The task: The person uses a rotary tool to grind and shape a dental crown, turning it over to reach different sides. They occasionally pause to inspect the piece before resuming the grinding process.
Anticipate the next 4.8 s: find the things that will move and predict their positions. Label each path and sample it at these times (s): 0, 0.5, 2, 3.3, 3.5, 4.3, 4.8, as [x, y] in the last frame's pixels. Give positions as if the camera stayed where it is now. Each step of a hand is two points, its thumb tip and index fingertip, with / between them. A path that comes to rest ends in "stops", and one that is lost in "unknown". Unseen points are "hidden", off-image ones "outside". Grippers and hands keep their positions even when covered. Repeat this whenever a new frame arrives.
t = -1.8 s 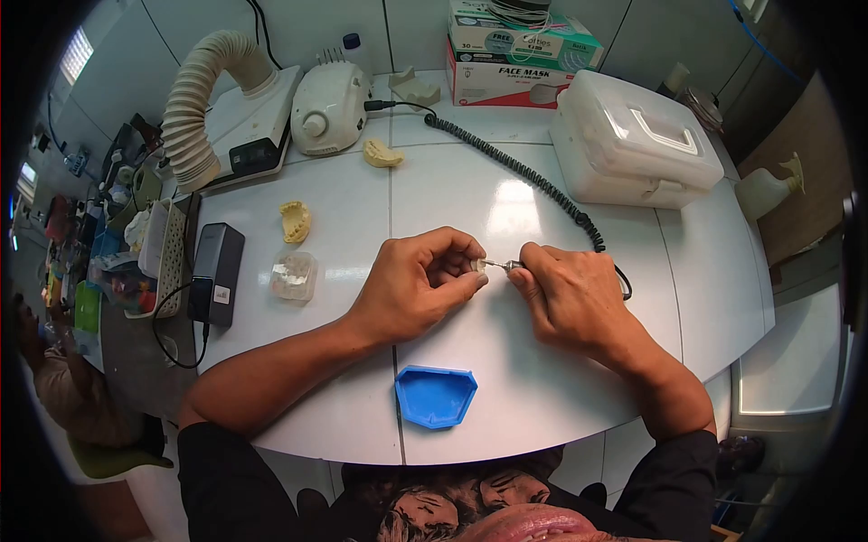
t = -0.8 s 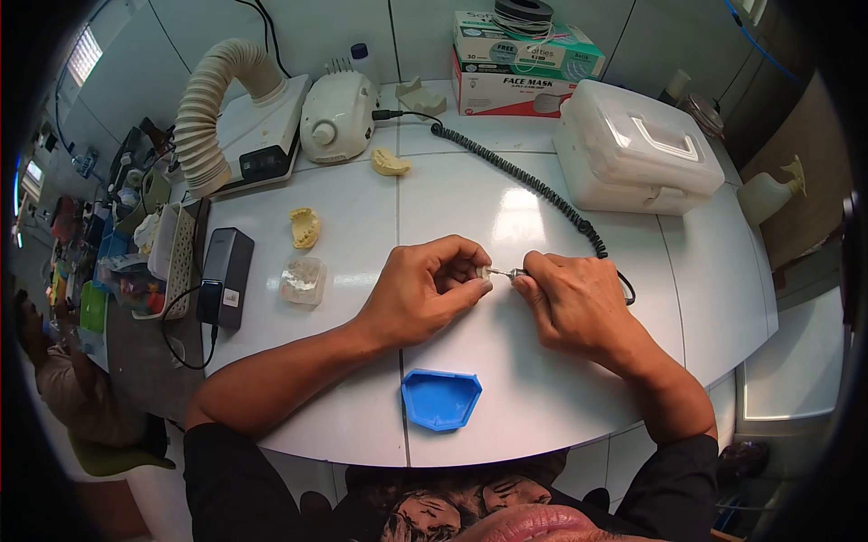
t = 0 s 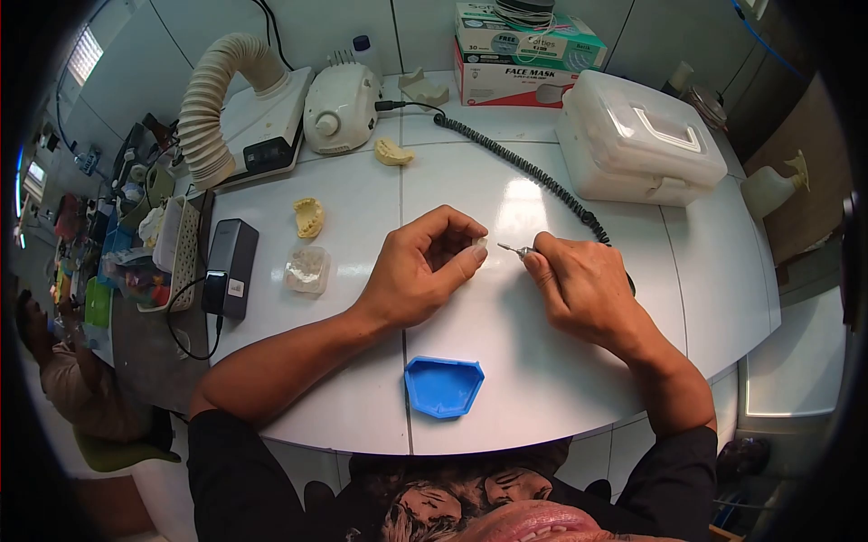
small off-white dental crown: [480, 243] hidden hidden [489, 258] [489, 256] [487, 264] [486, 264]
rotary handpiece with coiled cord: [528, 253] [546, 230] [540, 220] [532, 259] [532, 257] [523, 267] [521, 267]
left hand: [479, 254]/[481, 237] [467, 224]/[466, 213] [480, 241]/[480, 242] [476, 262]/[493, 251] [481, 269]/[493, 248] [484, 276]/[490, 255] [484, 275]/[490, 256]
right hand: [529, 256]/[550, 270] [551, 231]/[561, 250] [544, 221]/[560, 242] [532, 262]/[553, 265] [530, 262]/[554, 264] [524, 275]/[549, 271] [522, 277]/[548, 271]

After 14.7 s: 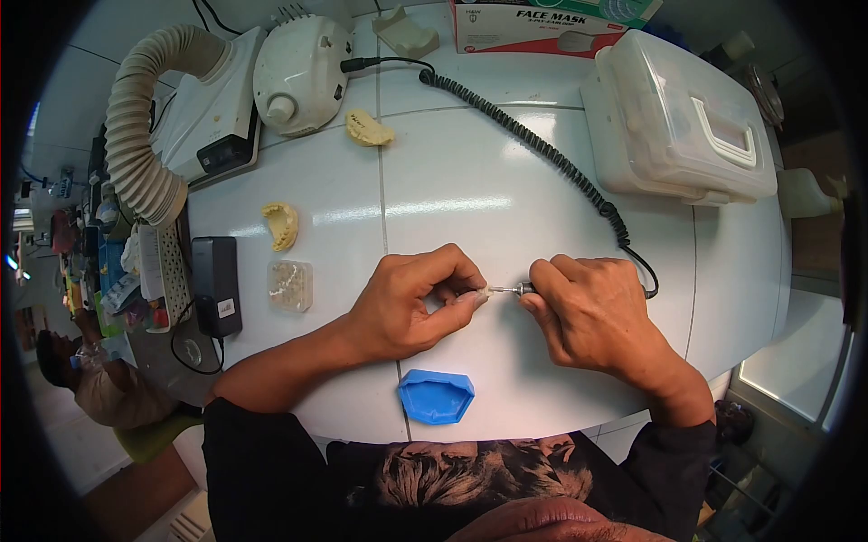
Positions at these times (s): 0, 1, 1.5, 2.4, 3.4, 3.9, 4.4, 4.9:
rotary handpiece with coiled cord: [525, 289] [535, 283] [542, 266] [541, 274] [528, 291] [525, 296] stops
left hand: [476, 303]/[472, 287] [473, 298]/[472, 284] [477, 301]/[479, 282] [436, 249]/[450, 252] [471, 304]/[475, 277] [476, 311]/[475, 288] stops
right hand: [525, 300]/[555, 294] [532, 289]/[561, 289] [545, 274]/[563, 284] [541, 285]/[563, 289] [527, 301]/[551, 300] [525, 307]/[547, 304] unknown

